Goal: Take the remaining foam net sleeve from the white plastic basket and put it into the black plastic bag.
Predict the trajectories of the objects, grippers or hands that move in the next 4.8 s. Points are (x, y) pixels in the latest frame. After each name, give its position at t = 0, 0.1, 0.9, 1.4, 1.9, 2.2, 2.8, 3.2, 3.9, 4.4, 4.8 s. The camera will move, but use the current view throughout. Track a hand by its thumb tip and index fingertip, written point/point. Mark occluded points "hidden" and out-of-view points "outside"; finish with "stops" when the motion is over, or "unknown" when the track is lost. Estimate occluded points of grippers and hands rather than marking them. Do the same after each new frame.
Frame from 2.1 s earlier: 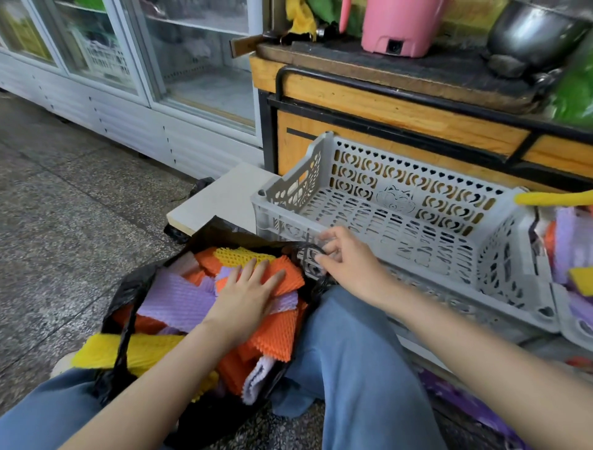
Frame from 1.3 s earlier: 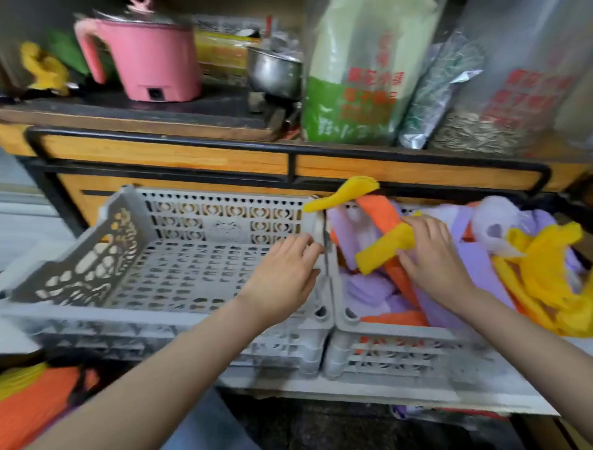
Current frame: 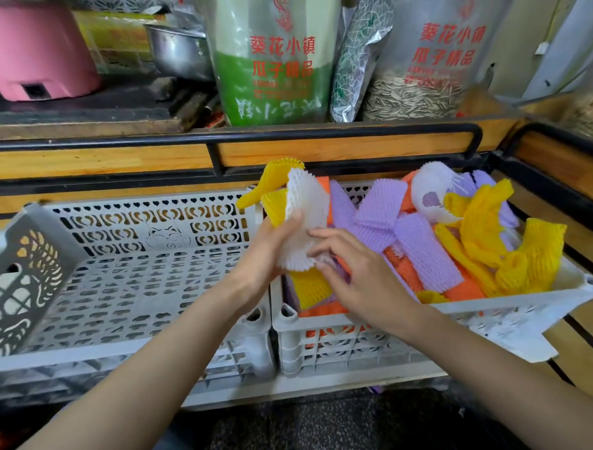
bunch of yellow, white and purple foam net sleeves: (298, 232) (297, 235) (251, 242) (179, 252) (153, 256) (138, 247) (143, 254) (159, 253) (126, 263) outside hidden
left hand: (301, 208)/(313, 215) (292, 227)/(294, 219) (248, 232)/(253, 223) (198, 246)/(190, 236) (169, 238)/(167, 244) (181, 238)/(182, 227) (167, 251)/(150, 240) (182, 247)/(165, 236) (154, 254)/(132, 244) outside outside
right hand: (317, 259)/(309, 253) (323, 247)/(318, 235) (302, 228)/(308, 220) (249, 206)/(241, 174) (235, 206)/(235, 196) (185, 260)/(180, 251) (285, 220)/(288, 223) (313, 210)/(332, 191) (253, 208)/(258, 197) outside outside

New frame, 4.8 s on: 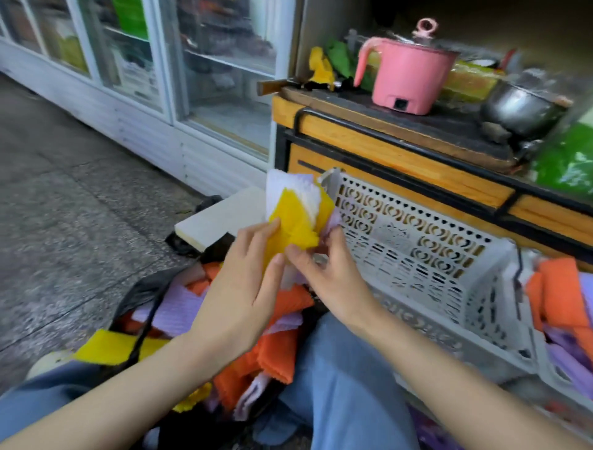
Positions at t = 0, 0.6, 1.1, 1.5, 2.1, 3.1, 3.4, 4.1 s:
full black plastic bag: (204, 343) (190, 355) (195, 343) (205, 347) (256, 312) stops
bunch of yellow, white and purple foam net sleeves: (298, 218) (184, 288) (155, 283) (159, 290) (141, 287) hidden hidden hidden
bunch of purple and orange foam net sleeves: hidden hidden hidden hidden hidden (556, 359) (577, 360) outside
left hand: (283, 252)/(280, 220) (117, 284)/(109, 294) (122, 265)/(128, 265) (142, 267)/(148, 264) (245, 269)/(232, 266) (575, 386)/(564, 350) outside/(580, 343) outside
right hand: (279, 245)/(300, 221) (221, 317)/(222, 264) (193, 284)/(189, 261) (186, 296)/(183, 266) (310, 272)/(304, 262) outside outside outside

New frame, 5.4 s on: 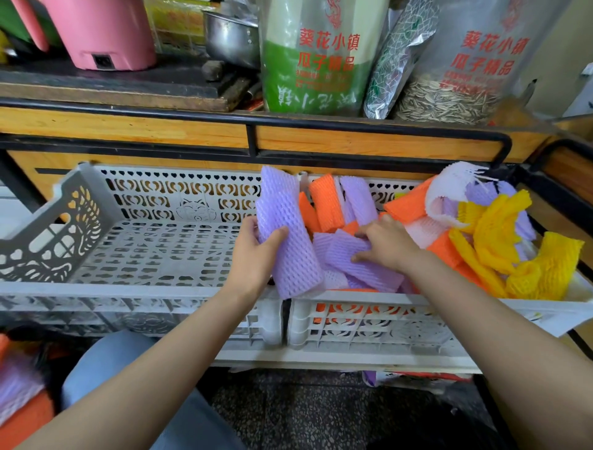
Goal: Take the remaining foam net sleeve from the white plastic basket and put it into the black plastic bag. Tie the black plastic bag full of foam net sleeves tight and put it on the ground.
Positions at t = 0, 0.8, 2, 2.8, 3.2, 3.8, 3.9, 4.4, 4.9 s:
full black plastic bag: (28, 390) (28, 390) (28, 390) (28, 390) outside outside outside outside outside
bunch of purple and orange foam net sleeves: (287, 232) (241, 217) (199, 216) outside outside outside outside outside outside
left hand: (284, 226)/(273, 216) (259, 226)/(230, 204) (197, 218)/(179, 190) outside outside outside outside outside outside
right hand: (349, 255)/(355, 232) (271, 238)/(253, 211) (294, 188)/(300, 175) outside outside outside outside outside (43, 338)/(56, 334)

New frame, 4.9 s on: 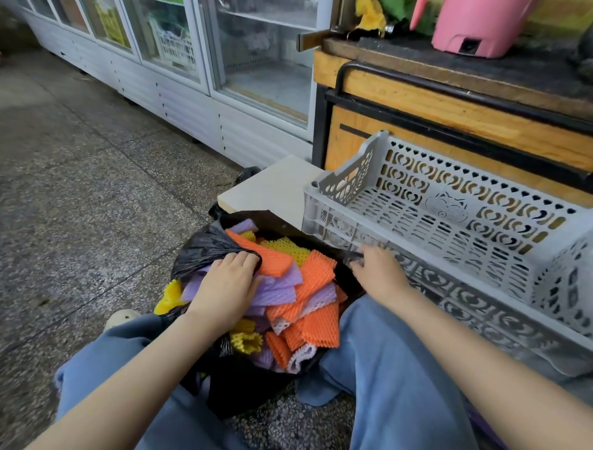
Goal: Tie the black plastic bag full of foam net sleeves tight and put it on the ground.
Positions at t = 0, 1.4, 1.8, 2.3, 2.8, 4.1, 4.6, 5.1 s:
full black plastic bag: (259, 302) (228, 313) (208, 318) (138, 234) (114, 233) (151, 237) (152, 231) (161, 218)
left hand: (259, 281)/(253, 273) (189, 287)/(204, 278) (171, 261)/(179, 262) (31, 181)/(42, 178) (95, 202)/(93, 213) (151, 226)/(155, 222) (137, 226)/(136, 219) (170, 198)/(168, 195)
right hand: (351, 260)/(356, 261) (204, 284)/(208, 287) (200, 272)/(189, 277) (112, 173)/(125, 177) (113, 188)/(111, 190) (154, 230)/(149, 230) (159, 216)/(160, 214) (173, 192)/(173, 188)

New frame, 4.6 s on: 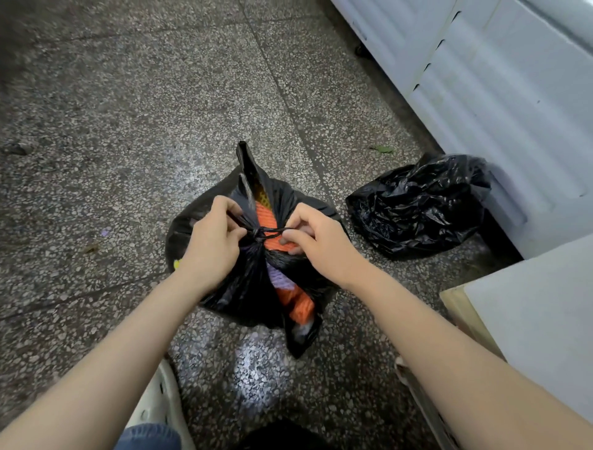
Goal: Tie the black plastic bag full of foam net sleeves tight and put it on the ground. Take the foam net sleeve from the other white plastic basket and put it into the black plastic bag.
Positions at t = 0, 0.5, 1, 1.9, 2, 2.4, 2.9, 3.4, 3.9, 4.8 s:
full black plastic bag: (259, 251) (285, 225) (292, 236) stops
crumpled black plastic bag: (419, 206) (419, 206) (422, 208) outside outside hidden hidden hidden hidden hidden
left hand: (238, 226)/(239, 213) (317, 189)/(313, 173) (332, 200)/(323, 202) outside unknown
right hand: (285, 231)/(290, 234) (327, 175)/(328, 162) (453, 193)/(446, 163) outside unknown

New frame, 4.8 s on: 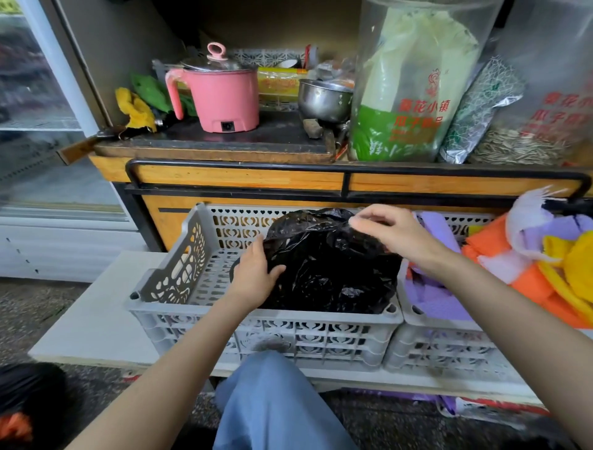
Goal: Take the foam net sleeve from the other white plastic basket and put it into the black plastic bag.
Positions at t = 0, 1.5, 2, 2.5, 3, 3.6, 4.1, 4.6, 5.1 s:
crumpled black plastic bag: (324, 264) (304, 278) (271, 271) (271, 271) (271, 271) (271, 271) (271, 271) (271, 271) (268, 288)
bunch of white, orange and purple foam net sleeves: (400, 255) (400, 255) (400, 250) (426, 247) (393, 252) (378, 245) (400, 220) (385, 197) (272, 229)
left hand: (280, 266)/(262, 237) (265, 240)/(271, 217) (414, 254)/(393, 236) (429, 244)/(419, 244) (396, 253)/(388, 233) (385, 239)/(374, 227) (419, 227)/(390, 217) (360, 219)/(351, 199) (231, 264)/(211, 261)
right hand: (356, 216)/(354, 224) (348, 262)/(355, 250) (446, 287)/(458, 265) (454, 252)/(462, 243) (430, 257)/(445, 233) (453, 229)/(464, 227) (420, 241)/(428, 226) (379, 220)/(385, 205) (280, 247)/(292, 225)

